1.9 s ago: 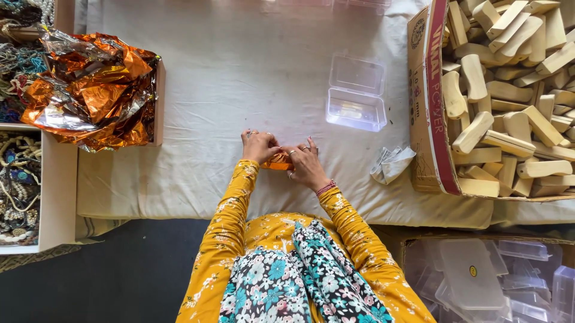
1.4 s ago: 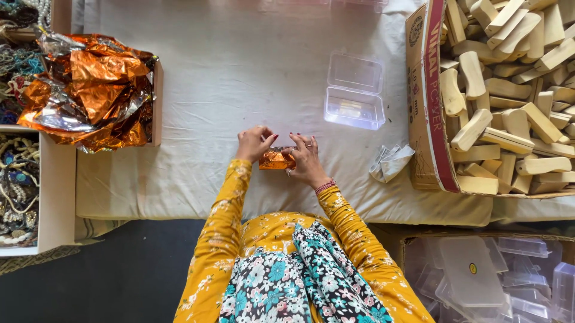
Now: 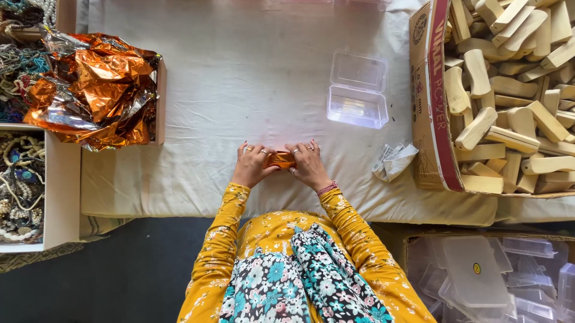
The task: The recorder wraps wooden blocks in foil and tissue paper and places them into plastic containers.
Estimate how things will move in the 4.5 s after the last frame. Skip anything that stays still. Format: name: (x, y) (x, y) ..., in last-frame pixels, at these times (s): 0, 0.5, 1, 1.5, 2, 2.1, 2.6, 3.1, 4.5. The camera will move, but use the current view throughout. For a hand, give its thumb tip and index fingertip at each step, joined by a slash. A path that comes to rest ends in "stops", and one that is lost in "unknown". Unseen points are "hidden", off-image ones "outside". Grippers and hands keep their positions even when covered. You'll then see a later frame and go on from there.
orange foil-wrapped block: (281, 160) (320, 125) (334, 129) (309, 160) (317, 161) stops
clear hinged plastic container: (358, 106) (358, 106) (345, 127) (320, 156) (317, 159) stops
left hand: (277, 168)/(273, 153) (268, 149)/(261, 143) (300, 165)/(296, 151) (304, 161)/(292, 136) (298, 155)/(289, 139) (298, 155)/(289, 139) (295, 154)/(291, 141) (297, 155)/(290, 137) (300, 165)/(292, 137)
right hand: (290, 167)/(286, 147) (323, 140)/(333, 119) (340, 140)/(342, 124) (315, 173)/(315, 153) (327, 166)/(330, 149) (327, 168)/(330, 150) (328, 155)/(347, 133) (373, 144)/(356, 137) (336, 170)/(356, 138)

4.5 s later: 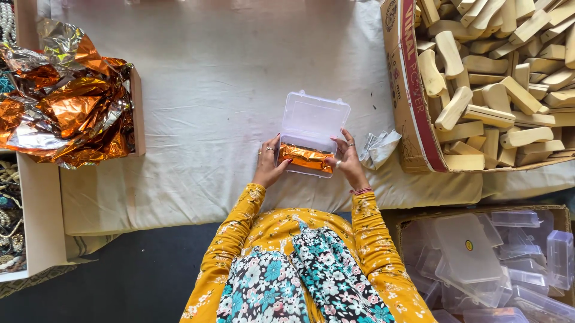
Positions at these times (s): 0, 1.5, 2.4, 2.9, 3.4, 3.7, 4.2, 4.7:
orange foil-wrapped block: (306, 158) (299, 148) (200, 9) outside outside outside stops
clear hinged plastic container: (307, 156) (299, 144) (199, 8) outside outside outside stops
left hand: (289, 160)/(278, 134) (284, 151)/(273, 134) (207, 34)/(211, 16) outside outside (230, 9)/outside (280, 155)/(270, 133) (289, 170)/(296, 167)
right hand: (325, 161)/(341, 128) (308, 168)/(313, 141) (317, 159)/(326, 138) (316, 156)/(325, 136) (316, 157)/(325, 138) (318, 159)/(327, 139) (320, 156)/(329, 136) (455, 108)/(455, 99)

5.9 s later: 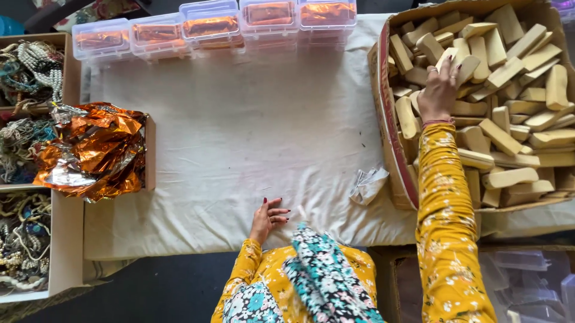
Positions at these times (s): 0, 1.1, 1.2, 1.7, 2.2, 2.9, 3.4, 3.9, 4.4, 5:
pale wooden block: hidden (244, 193) (245, 195) (238, 205) stops
pale wooden block: (446, 61) (292, 186) (295, 187) (277, 195) (277, 199) (269, 184) (271, 186) (273, 187) (276, 188) (280, 197)
white wiping cloth: (368, 186) (368, 186) (368, 186) (368, 186) (339, 189) (264, 200) (277, 192) (285, 192) (275, 202) (283, 210)
left hand: (263, 199)/(280, 200) (258, 188)/(234, 180) (258, 192)/(234, 179) (274, 192)/(282, 193) (269, 196)/(277, 190) (259, 187)/(272, 180) (263, 190)/(283, 180) (268, 189)/(289, 179) (257, 187)/(274, 177) (263, 193)/(277, 185)
right hand: (432, 87)/(432, 68) (309, 191)/(301, 187) (311, 192)/(302, 188) (321, 193)/(326, 186) (340, 197)/(344, 187) (268, 218)/(264, 203) (270, 210)/(270, 187) (279, 201)/(280, 180) (279, 207)/(284, 182) (282, 203)/(275, 199)

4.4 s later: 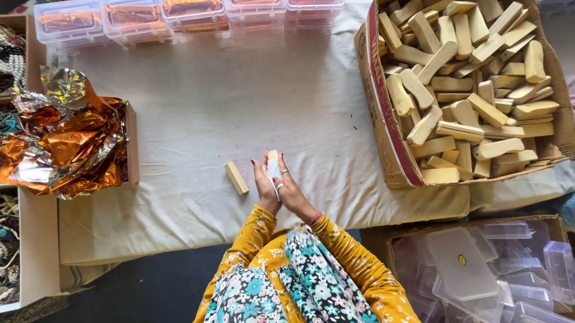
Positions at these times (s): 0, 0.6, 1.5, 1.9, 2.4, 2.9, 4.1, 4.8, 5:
pale wooden block: (273, 161) (279, 168) (286, 179) (303, 177) (301, 180) (291, 149) (300, 178) (292, 183) (292, 184)
white wiping cloth: (274, 174) (282, 182) (289, 167) (313, 165) (304, 167) (284, 166) (298, 168) (289, 173) (289, 173)
left hand: (254, 161)/(270, 150) (262, 164)/(274, 157) (285, 161)/(274, 149) (299, 183)/(291, 182) (296, 186)/(295, 188) (281, 173)/(293, 183) (323, 310)/(345, 289) (327, 315)/(341, 302) (345, 314)/(358, 299)
right hand: (278, 178)/(282, 152) (281, 174)/(274, 171) (294, 165)/(281, 164) (322, 157)/(311, 155) (312, 160)/(299, 160) (290, 170)/(284, 163) (310, 157)/(297, 159) (299, 164)/(288, 168) (299, 163)/(287, 167)

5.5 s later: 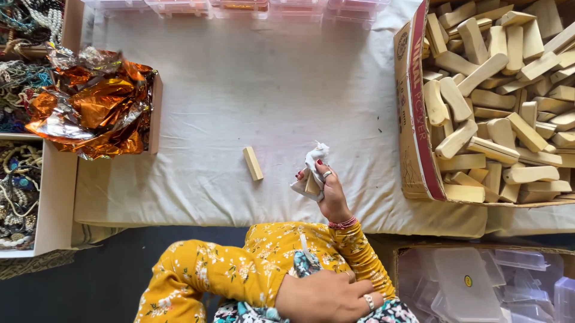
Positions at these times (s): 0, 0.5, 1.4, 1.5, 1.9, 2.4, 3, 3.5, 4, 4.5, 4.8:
pale wooden block: (311, 183) (310, 184) (320, 180) (314, 167) (313, 166) (313, 164) (306, 161) (317, 182) (298, 162) (300, 157) (308, 160)
white wiping cloth: (311, 172) (312, 172) (325, 167) (317, 170) (318, 171) (315, 187) (308, 183) (320, 166) (307, 186) (306, 186) (318, 172)
left hand: (353, 312)/(375, 294) (308, 310)/(358, 270) (320, 203)/(321, 148) (321, 198)/(313, 139) (327, 201)/(320, 149) (322, 194)/(301, 145) (316, 193)/(297, 150) (325, 206)/(306, 156) (311, 193)/(295, 149) (309, 192)/(297, 139) (321, 194)/(316, 142)
right hand: (320, 163)/(308, 165) (321, 164)/(308, 165) (331, 162)/(314, 159) (324, 168)/(306, 166) (325, 164)/(309, 168) (324, 156)/(301, 162) (312, 170)/(298, 168) (323, 150)/(299, 155) (314, 166)/(296, 170) (314, 163)/(293, 170) (327, 154)/(306, 162)

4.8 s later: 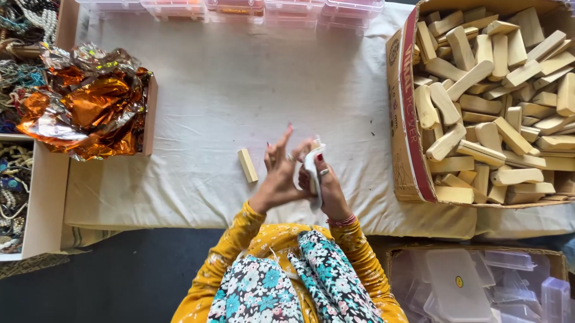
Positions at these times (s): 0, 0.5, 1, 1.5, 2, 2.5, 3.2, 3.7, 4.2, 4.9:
pale wooden block: (304, 162) (320, 168) (307, 139) hidden hidden hidden hidden hidden hidden hidden
white wiping cloth: (314, 173) (319, 151) (286, 171) (294, 146) (289, 150) (290, 152) (281, 156) (286, 160) (308, 146) (287, 158)
left hand: (316, 196)/(312, 143) (325, 191)/(317, 128) (273, 144)/(309, 126) (282, 144)/(304, 127) (278, 141)/(305, 126) (283, 149)/(306, 133) (251, 136)/(289, 132) (277, 148)/(296, 131) (300, 153)/(313, 146) (288, 143)/(296, 123)
right hand: (323, 155)/(302, 164) (333, 140)/(317, 129) (288, 166)/(301, 130) (295, 132)/(295, 104) (285, 141)/(286, 111) (285, 167)/(279, 146) (282, 174)/(275, 156) (291, 163)/(289, 155) (309, 152)/(315, 136) (291, 171)/(308, 137)

